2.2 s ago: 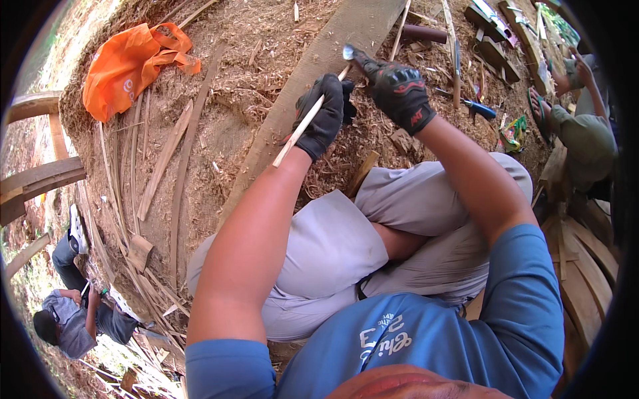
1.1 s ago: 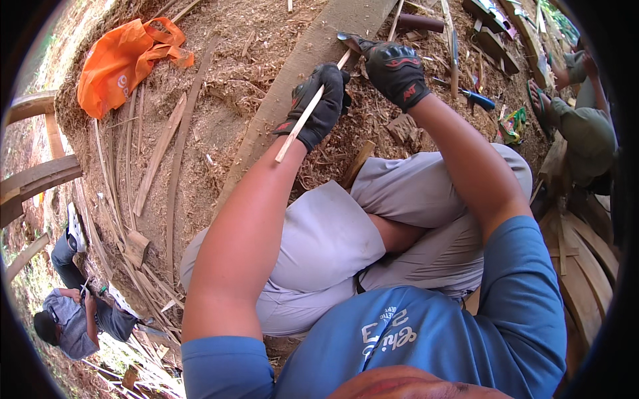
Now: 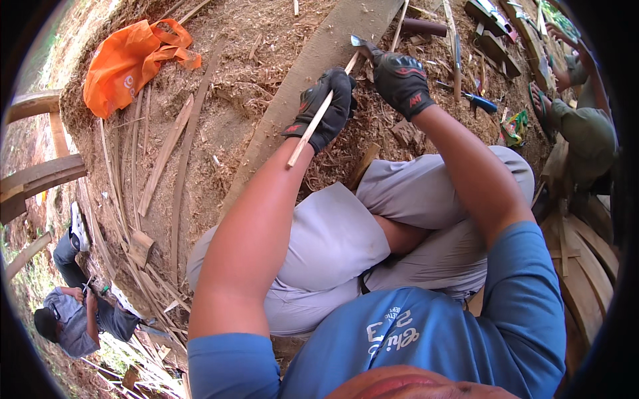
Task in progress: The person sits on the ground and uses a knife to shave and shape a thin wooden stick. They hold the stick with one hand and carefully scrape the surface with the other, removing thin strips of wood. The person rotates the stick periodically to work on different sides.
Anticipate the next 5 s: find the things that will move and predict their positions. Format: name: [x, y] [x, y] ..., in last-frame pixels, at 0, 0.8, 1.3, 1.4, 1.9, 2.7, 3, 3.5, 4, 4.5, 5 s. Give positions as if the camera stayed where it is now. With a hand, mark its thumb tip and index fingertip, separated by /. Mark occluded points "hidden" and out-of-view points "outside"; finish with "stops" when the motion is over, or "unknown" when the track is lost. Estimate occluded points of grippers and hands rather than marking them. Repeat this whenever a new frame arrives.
thin pale wooden stick: [323, 110] [320, 112] [311, 101] [306, 100] [301, 105] [301, 96] [302, 100] stops
small carving knife: [364, 47] [355, 50] [360, 49] [341, 58] [348, 56] [337, 62] [356, 53] [355, 50] [360, 51] [348, 53] [340, 60]
left hand: [343, 72]/[345, 87] [343, 72]/[343, 85] [332, 66]/[344, 85] [329, 67]/[337, 84] stops
right hand: [372, 70]/[371, 63] [366, 73]/[362, 60] [375, 68]/[375, 69] [369, 68]/[367, 65] [365, 72]/[359, 64] [362, 76]/[347, 55] [366, 79]/[364, 73] [362, 78]/[354, 63] [361, 76]/[359, 73] [362, 78]/[351, 65] [361, 79]/[346, 65]

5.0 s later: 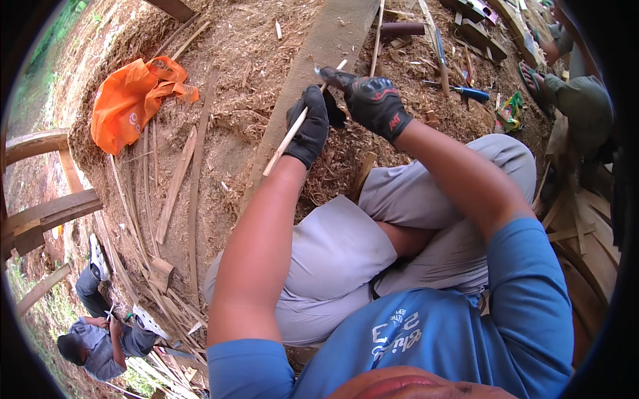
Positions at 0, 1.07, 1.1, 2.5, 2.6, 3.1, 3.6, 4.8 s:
thin pale wooden stick: [302, 118] [304, 122] [306, 121] [305, 117] [303, 123] [317, 124] [316, 120] [273, 91]
small carving knife: [329, 76] [345, 65] [349, 63] [334, 80] [348, 65] [351, 66] [356, 63] [355, 35]
left hand: [314, 84]/[329, 103] [317, 85]/[333, 104] [319, 85]/[335, 104] [319, 87]/[331, 105] [315, 87]/[327, 104] [331, 88]/[334, 103] [327, 84]/[334, 102] [284, 63]/[306, 87]
right hand: [352, 91]/[336, 79] [358, 86]/[335, 65] [359, 84]/[337, 64] [356, 83]/[334, 69] [356, 86]/[336, 72] [363, 78]/[342, 66] [365, 78]/[340, 65] [357, 48]/[348, 36]

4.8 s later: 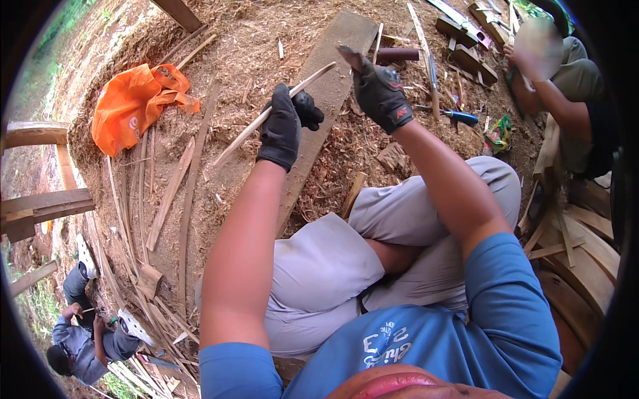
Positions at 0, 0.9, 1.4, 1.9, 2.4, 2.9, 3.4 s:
thin pale wooden stick: [272, 110] [254, 100] [261, 97] [256, 103] [256, 106] [254, 109] [245, 104]
small carving knife: [352, 59] [359, 39] [345, 52] [324, 83] [299, 98] [297, 100] [309, 91]
left hand: [284, 83]/[303, 108] [264, 68]/[280, 102] [273, 67]/[281, 102] [285, 82]/[286, 112] [280, 85]/[283, 112] [280, 85]/[283, 113] [282, 86]/[278, 107]
right hand: [353, 72]/[346, 59] [363, 55]/[356, 46] [355, 70]/[349, 64] [339, 92]/[342, 93] [321, 116]/[307, 98] [317, 113]/[310, 103] [327, 102]/[325, 101]

